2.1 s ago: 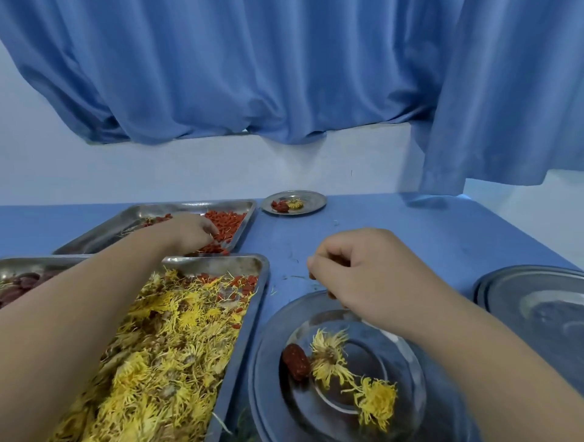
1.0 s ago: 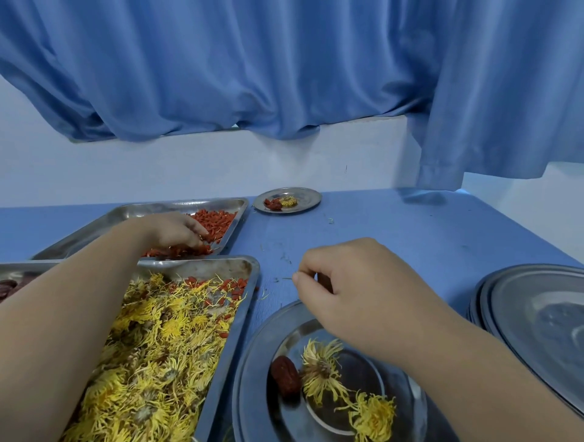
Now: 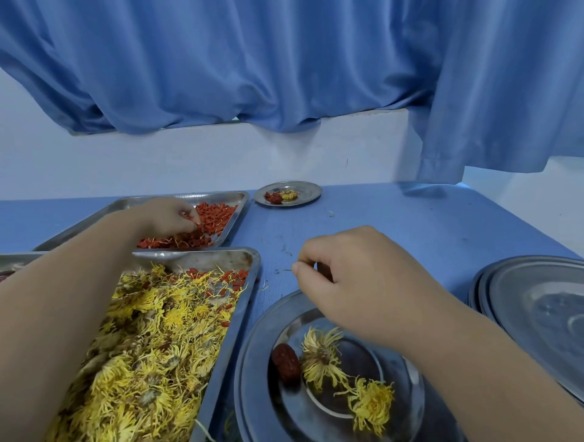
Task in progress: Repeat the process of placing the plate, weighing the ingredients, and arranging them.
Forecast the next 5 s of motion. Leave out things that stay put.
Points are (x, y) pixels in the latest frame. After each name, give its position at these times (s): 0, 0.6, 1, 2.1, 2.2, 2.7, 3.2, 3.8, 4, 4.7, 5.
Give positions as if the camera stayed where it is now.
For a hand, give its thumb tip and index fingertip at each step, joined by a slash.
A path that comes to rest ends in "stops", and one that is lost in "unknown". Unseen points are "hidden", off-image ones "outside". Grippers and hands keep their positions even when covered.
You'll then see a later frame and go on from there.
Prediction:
round steel plate: (345, 375) (345, 375) (345, 375) (345, 375) (345, 375) (345, 375) (350, 372) (352, 355) (357, 337) (309, 238) (301, 231)
pinch of red goji berries: (190, 219) (201, 207) (321, 263) (386, 358) (386, 358) (386, 358) (386, 358) (392, 341) (394, 326) (335, 238) (323, 231)
left hand: (194, 226)/(197, 227) (203, 206)/(210, 209) (325, 262)/(333, 258) (374, 318)/(378, 310) (367, 311)/(370, 304) (291, 331)/(301, 321) (303, 408)/(318, 374) (251, 337)/(273, 334) (243, 333)/(262, 324) (174, 306)/(176, 301) (168, 306)/(170, 301)
right hand: (293, 257)/(311, 277) (315, 229)/(336, 257) (363, 177)/(366, 213) (482, 356)/(506, 402) (469, 382)/(480, 422) (450, 378)/(462, 394) (445, 392)/(441, 381) (458, 378)/(456, 371) (461, 365)/(460, 360) (358, 251)/(352, 244) (336, 243)/(331, 235)

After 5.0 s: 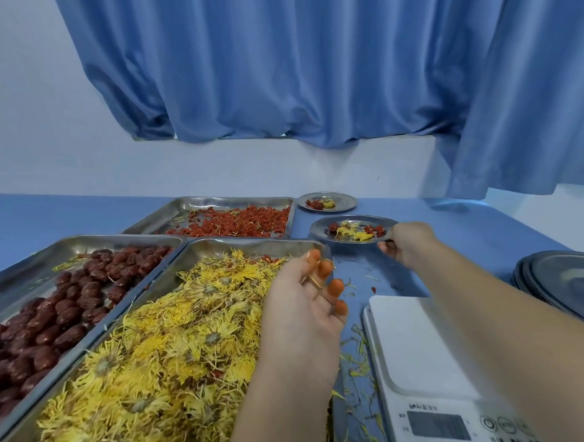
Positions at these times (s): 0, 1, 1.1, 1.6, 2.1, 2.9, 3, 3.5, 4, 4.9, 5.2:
round steel plate: (354, 230) (328, 228) stops
round steel plate: (563, 280) (563, 280) (563, 280) (563, 280) outside outside outside (450, 314) (427, 316) (439, 324) (439, 324)
pinch of red goji berries: (374, 231) (344, 231) stops
left hand: (317, 258)/(324, 252) (317, 255)/(334, 251) (332, 256)/(349, 252) (394, 276)/(414, 285) (383, 280)/(405, 288) (381, 278)/(405, 287) (380, 279)/(403, 288) (354, 272)/(370, 269) (363, 276)/(377, 273) (370, 278)/(384, 279) (377, 280)/(392, 285)
right hand: (391, 239)/(386, 232) (354, 230)/(351, 233) (373, 233)/(368, 234) outside outside outside outside (548, 377)/(565, 401) (511, 387)/(502, 387) outside outside

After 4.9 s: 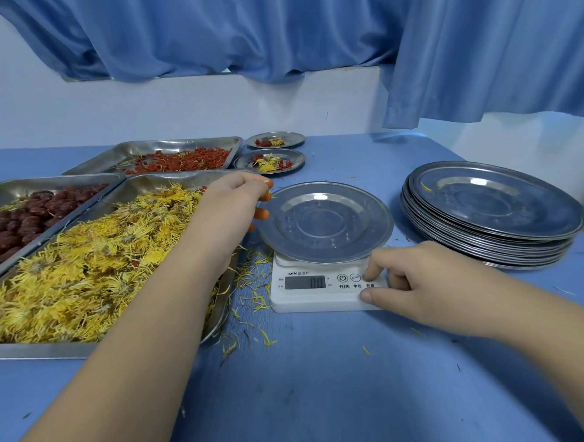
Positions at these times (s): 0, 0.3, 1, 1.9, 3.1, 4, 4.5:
dried yellow chrysanthemum: hidden hidden hidden hidden (153, 175) (308, 226) (308, 226)
left hand: (261, 182)/(272, 181) (266, 182)/(279, 185) (297, 195)/(306, 190) (144, 216)/(152, 199) (145, 160)/(151, 172) (318, 208)/(324, 188) (209, 164)/(223, 164)
right hand: (360, 296)/(367, 284) (359, 291)/(369, 282) (322, 219)/(368, 234) (315, 244)/(358, 258) (324, 241)/(373, 257) (372, 203)/(422, 227) (304, 218)/(349, 248)

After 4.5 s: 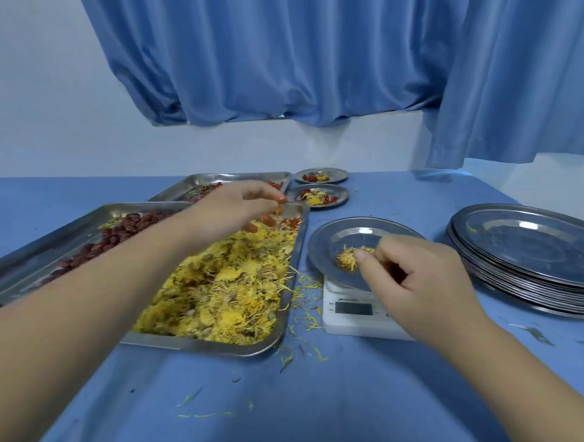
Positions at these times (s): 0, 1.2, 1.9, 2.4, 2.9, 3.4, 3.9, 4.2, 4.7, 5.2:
dried red date: hidden hidden (221, 217) (332, 239) (341, 243) stops
left hand: (276, 202)/(287, 202) (114, 254)/(133, 246) (217, 204)/(223, 192) (349, 221)/(349, 219) (288, 161)/(283, 175) (257, 194)/(258, 198) (256, 200)/(264, 203) (260, 189)/(267, 188) (267, 190)/(270, 185) (261, 192)/(266, 187)
right hand: (359, 252)/(396, 279) (286, 277)/(276, 275) (346, 235)/(330, 236) (390, 220)/(378, 217) (351, 171)/(344, 175) (345, 177)/(340, 184) stops

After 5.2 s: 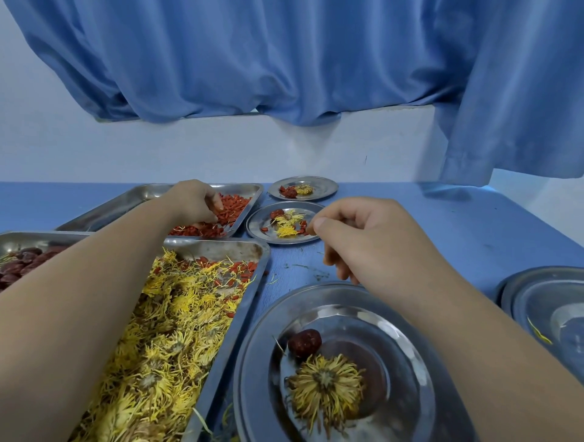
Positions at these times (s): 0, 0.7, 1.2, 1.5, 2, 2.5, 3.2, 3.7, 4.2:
pinch of red goji berries: (214, 214) (277, 210) (366, 310) (353, 344) (354, 344) (366, 371) stops
left hand: (212, 219)/(218, 213) (269, 214)/(285, 200) (359, 310)/(380, 302) (369, 297)/(384, 275) (340, 304)/(379, 294) (367, 308)/(401, 301) (365, 304)/(404, 291) (383, 318)/(402, 292) (399, 283)/(411, 291)
right hand: (316, 219)/(309, 236) (363, 180)/(349, 193) (387, 184)/(379, 201) (408, 209)/(404, 225) (409, 241)/(412, 249) (415, 249)/(420, 257) (451, 277)/(452, 294) outside (470, 415)/(500, 439)

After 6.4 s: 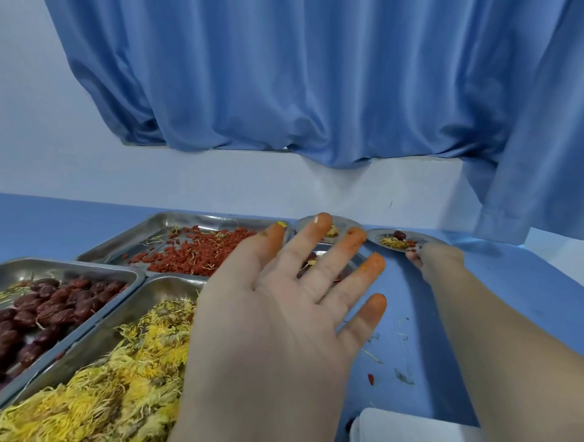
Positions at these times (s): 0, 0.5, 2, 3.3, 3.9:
round steel plate: (405, 242) (400, 234) (438, 258) stops
dried yellow chrysanthemum: (394, 242) (390, 236) (426, 258) stops
dried red date: (400, 235) (396, 227) (430, 250) stops
pinch of red goji berries: (410, 243) (406, 234) (447, 260) stops
left hand: (281, 224)/(348, 208) (296, 236)/(356, 220) outside outside outside
right hand: (422, 250)/(420, 245) (406, 244)/(410, 236) outside outside outside

